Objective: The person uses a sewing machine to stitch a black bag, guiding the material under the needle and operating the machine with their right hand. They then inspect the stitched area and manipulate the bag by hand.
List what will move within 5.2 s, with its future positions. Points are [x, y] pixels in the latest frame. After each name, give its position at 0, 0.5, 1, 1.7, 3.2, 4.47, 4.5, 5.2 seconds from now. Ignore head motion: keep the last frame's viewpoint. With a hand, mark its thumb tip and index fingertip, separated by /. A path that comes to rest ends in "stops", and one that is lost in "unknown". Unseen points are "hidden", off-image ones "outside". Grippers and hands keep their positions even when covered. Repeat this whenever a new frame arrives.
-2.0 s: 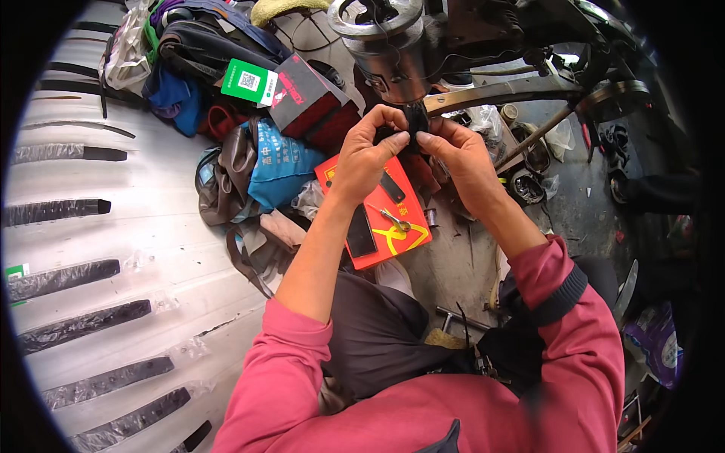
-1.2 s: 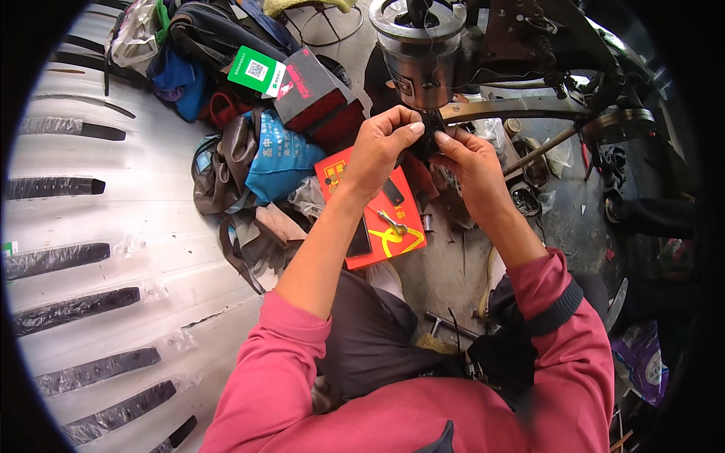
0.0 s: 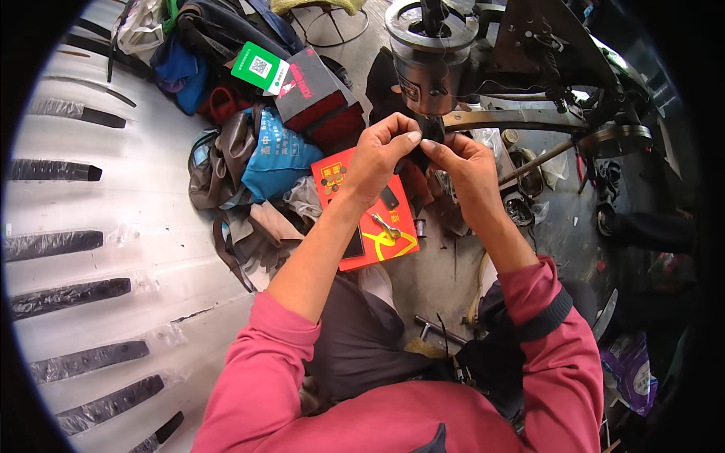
black zippered bag: [387, 93] [386, 92] [385, 96] [388, 90] [384, 85] [386, 103] [386, 102] [421, 131]
left hand: [418, 135]/[419, 134] [424, 132]/[426, 129] [429, 134]/[429, 136] [422, 132]/[420, 136] [422, 123]/[430, 118] [431, 145]/[422, 155] [429, 141]/[421, 152] [415, 135]/[419, 123]
right hand: [428, 138]/[426, 145] [433, 141]/[430, 148] [564, 173]/[566, 174] [636, 145]/[637, 139] [581, 168]/[580, 165] [579, 163]/[581, 158] [579, 164]/[581, 157] [463, 155]/[456, 139]

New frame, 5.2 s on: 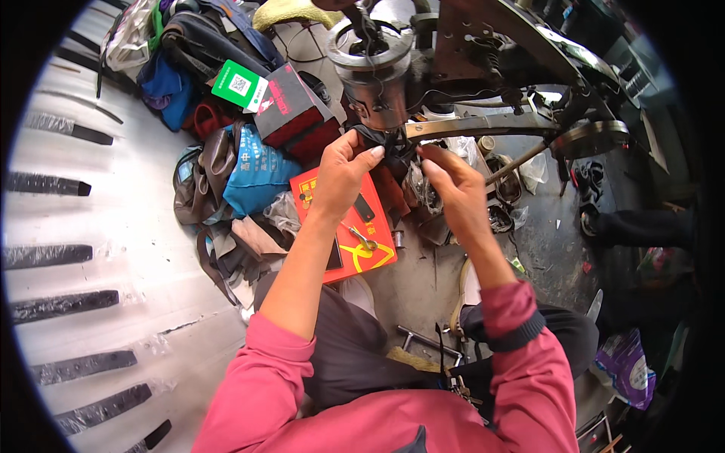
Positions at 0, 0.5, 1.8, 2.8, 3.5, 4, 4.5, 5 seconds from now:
black zippered bag: [387, 144] [389, 146] [388, 143] [390, 143] [384, 149] [383, 152] [385, 152] [358, 120]
right hand: [430, 165]/[424, 150] [389, 156]/[386, 156] [390, 151]/[386, 149] [390, 150]/[381, 155] [398, 151]/[389, 153] [402, 152]/[390, 156] [397, 153]/[388, 153] [403, 158]/[394, 153]

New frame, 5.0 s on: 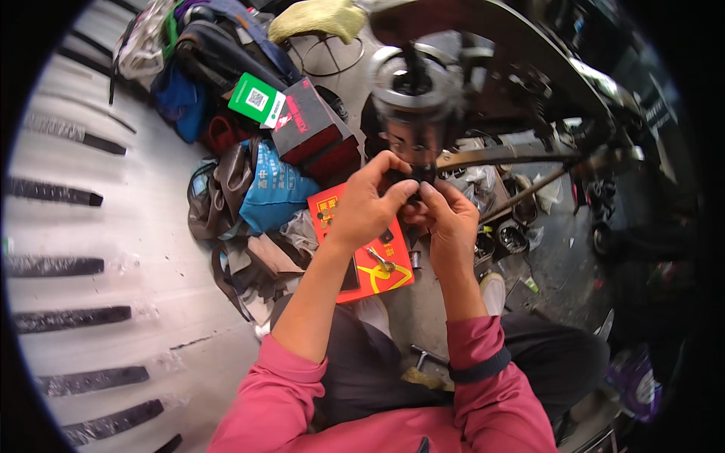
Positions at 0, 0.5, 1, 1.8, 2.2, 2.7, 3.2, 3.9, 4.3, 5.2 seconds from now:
black zippered bag: [383, 145] [378, 146] [390, 148] [387, 145] [378, 140] [376, 141] [376, 141] [380, 131] stops
left hand: [412, 184]/[407, 171] [428, 202]/[420, 187] [430, 202]/[416, 183] [426, 202]/[420, 191] [418, 206]/[404, 175] [421, 199]/[416, 178] [423, 196]/[434, 186] [418, 179]/[424, 177] [413, 178]/[418, 177] [413, 169]/[411, 170]
right hand: [428, 185]/[418, 180] [462, 185]/[456, 180] [490, 186]/[470, 181] [476, 197]/[468, 187] [471, 196]/[459, 182] [472, 191]/[460, 188] [458, 189]/[449, 185] [436, 182]/[429, 183] [432, 179]/[427, 188] [424, 180]/[420, 189]

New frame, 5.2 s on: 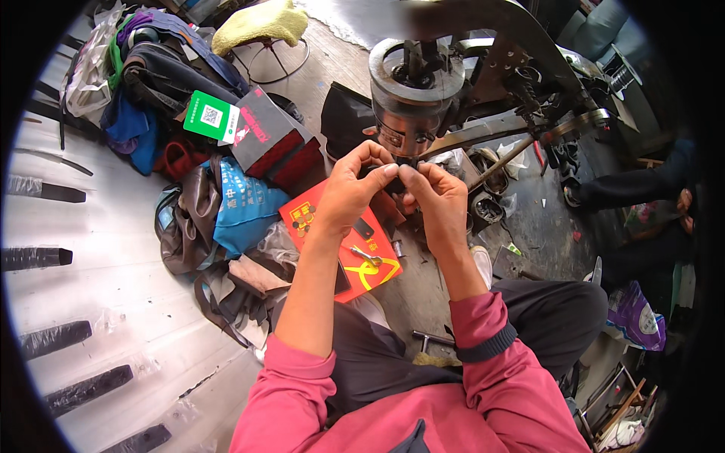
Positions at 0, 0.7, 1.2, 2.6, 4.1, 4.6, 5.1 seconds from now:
black zippered bag: [349, 125] [354, 140] [348, 129] [348, 141] stops
left hand: [392, 161]/[390, 162] [392, 196]/[419, 215] [388, 165]/[391, 176] [394, 165]/[406, 167] [386, 163]/[398, 172] stops
right hand: [405, 170]/[402, 179] [398, 169]/[406, 183] [401, 172]/[404, 186] [522, 182]/[529, 165] [570, 138]/[567, 137] [546, 151]/[545, 158] [558, 148]/[559, 149]

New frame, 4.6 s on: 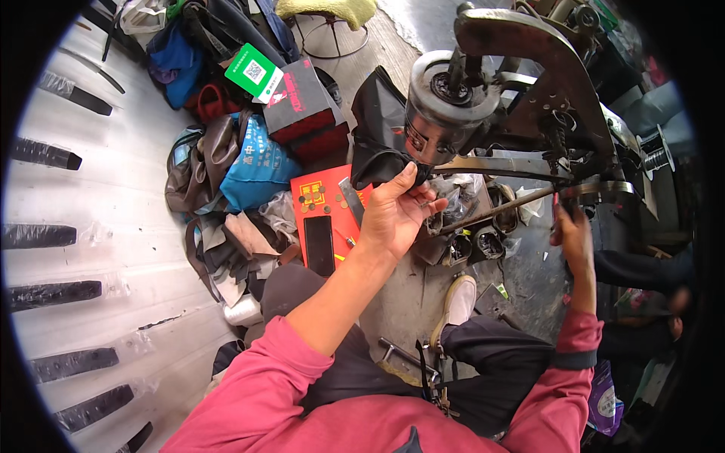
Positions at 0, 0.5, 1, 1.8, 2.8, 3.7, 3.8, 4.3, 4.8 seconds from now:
left hand: [407, 162]/[413, 178] [405, 161]/[414, 183] [404, 160]/[417, 184] [398, 159]/[426, 187] [396, 163]/[421, 193] [396, 162]/[420, 196] [395, 162]/[420, 194] [398, 162]/[419, 182] [398, 162]/[419, 185]
right hand: [563, 206]/[560, 213] [575, 208]/[576, 209] [617, 199]/[618, 203] [604, 201]/[604, 205] [581, 207]/[585, 202] [581, 206]/[582, 207] [563, 206]/[562, 207] [608, 201]/[609, 206] [613, 194]/[611, 197]

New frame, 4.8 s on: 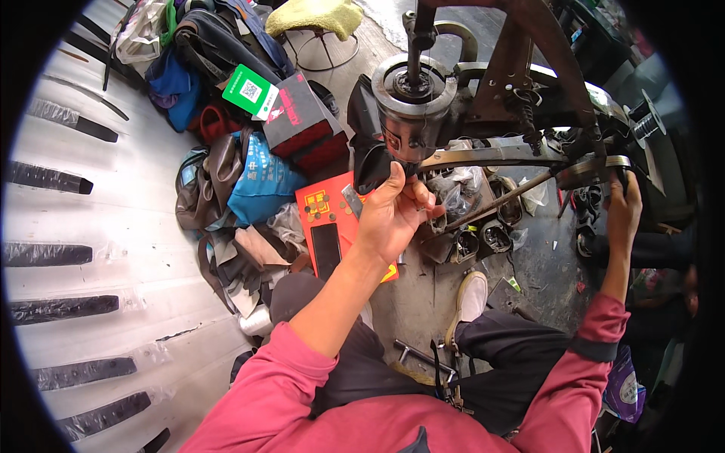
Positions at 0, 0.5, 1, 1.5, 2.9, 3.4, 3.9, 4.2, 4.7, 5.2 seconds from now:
black zippered bag: [367, 138] [366, 140] [393, 169] [399, 162] [401, 170] [374, 135] [368, 128] stops
left hand: [389, 163]/[412, 184] [393, 166]/[407, 198] [403, 179]/[387, 171] [392, 178]/[387, 171] [394, 169]/[399, 168] [397, 163]/[396, 175] [403, 163]/[401, 175] [407, 168]/[401, 181] [401, 166]/[400, 175] [402, 165]/[399, 175]
right hand: [612, 172]/[610, 176] [566, 194]/[573, 190] [431, 190]/[426, 173] [403, 179]/[400, 172] [406, 174]/[402, 168] [409, 175]/[406, 173] [425, 187]/[423, 183] [551, 222]/[555, 213] [559, 193]/[562, 194] [623, 179]/[623, 184]

